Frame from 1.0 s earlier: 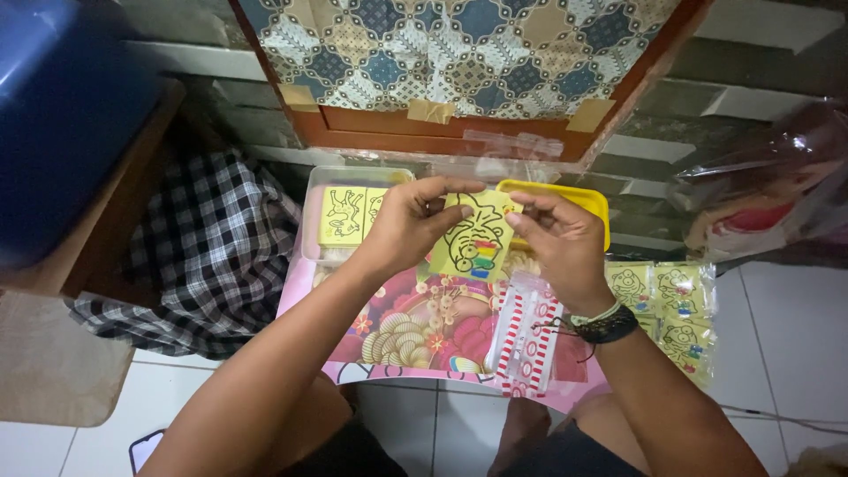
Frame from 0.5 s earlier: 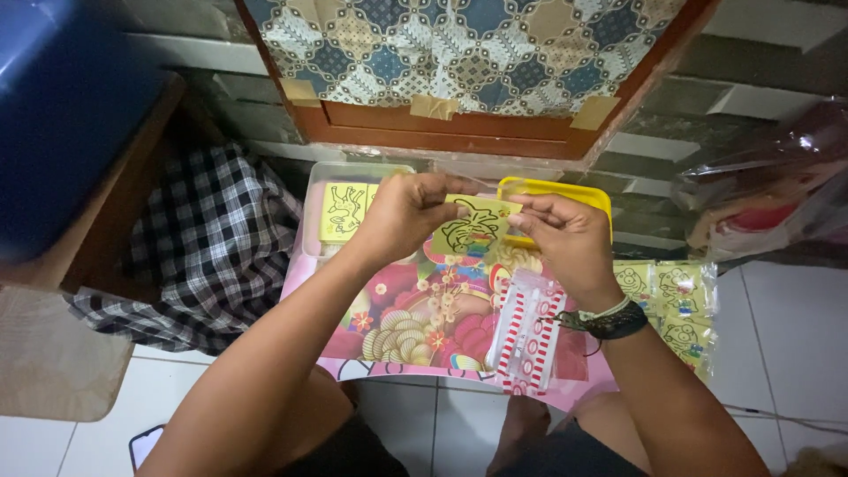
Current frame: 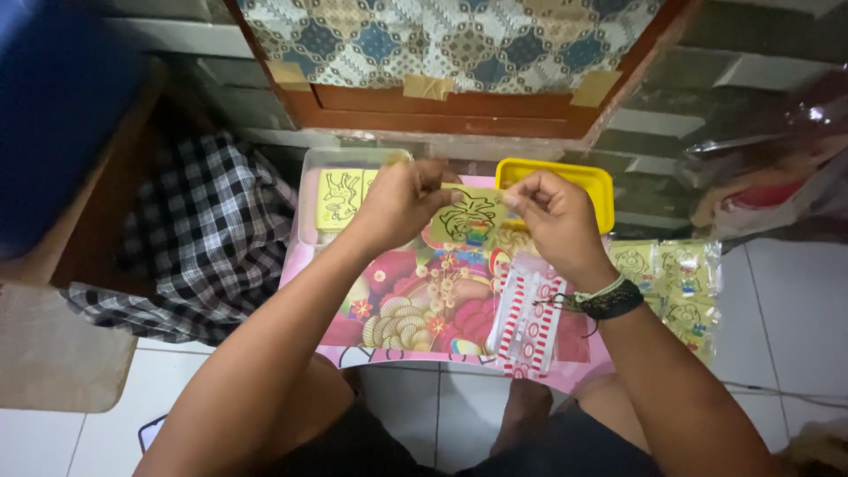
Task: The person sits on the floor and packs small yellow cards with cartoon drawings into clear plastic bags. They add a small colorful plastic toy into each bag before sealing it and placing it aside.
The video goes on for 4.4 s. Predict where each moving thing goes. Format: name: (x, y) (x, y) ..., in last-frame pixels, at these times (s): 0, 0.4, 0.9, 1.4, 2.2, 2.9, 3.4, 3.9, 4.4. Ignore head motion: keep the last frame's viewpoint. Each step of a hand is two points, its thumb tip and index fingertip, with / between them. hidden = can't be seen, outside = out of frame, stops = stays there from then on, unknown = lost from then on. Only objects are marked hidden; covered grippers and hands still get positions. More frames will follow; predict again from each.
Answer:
yellow cartoon card with colorful toy in clear bag: (468, 219) (466, 219) (477, 210) (741, 218) (703, 362) (701, 349) stops
left hand: (462, 200)/(445, 201) (440, 193)/(442, 177) (442, 183)/(440, 169) (434, 206)/(436, 193) (426, 198)/(424, 186) (480, 209)/(479, 202) (467, 206)/(467, 203) (474, 208)/(481, 202) (416, 230)/(424, 216)
right hand: (505, 200)/(504, 195) (495, 207)/(502, 206) (497, 212)/(505, 205) (757, 223)/(768, 217) (709, 377)/(702, 372) (606, 359)/(634, 356) (583, 351)/(628, 337) (610, 355)/(638, 346) (639, 227)/(640, 217)

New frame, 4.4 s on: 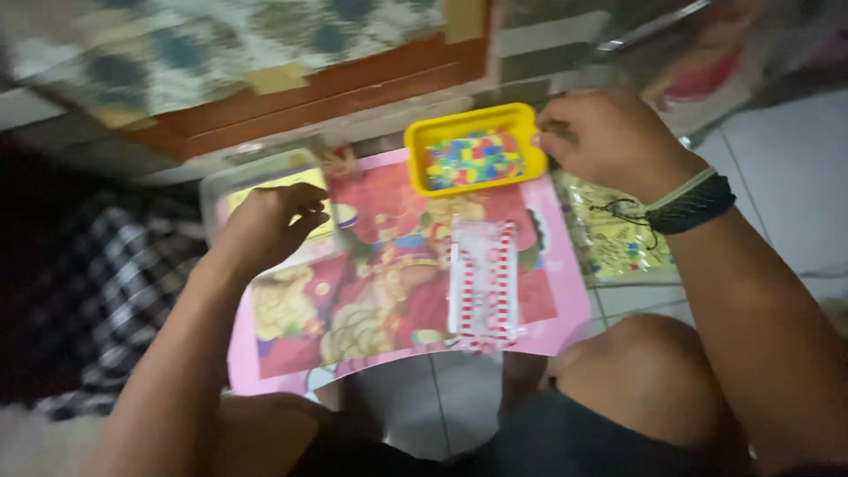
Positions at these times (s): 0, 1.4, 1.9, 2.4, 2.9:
empty clear plastic bag: hidden (467, 226) (422, 190) (324, 119) (289, 98)
left hand: (315, 221)/(322, 202) (380, 218)/(376, 172) (401, 184)/(413, 159) (327, 161)/(334, 133) (297, 136)/(271, 150)
right hand: (548, 141)/(549, 127) (460, 188)/(460, 175) (395, 129)/(423, 135) (328, 81)/(318, 83) (315, 75)/(311, 73)

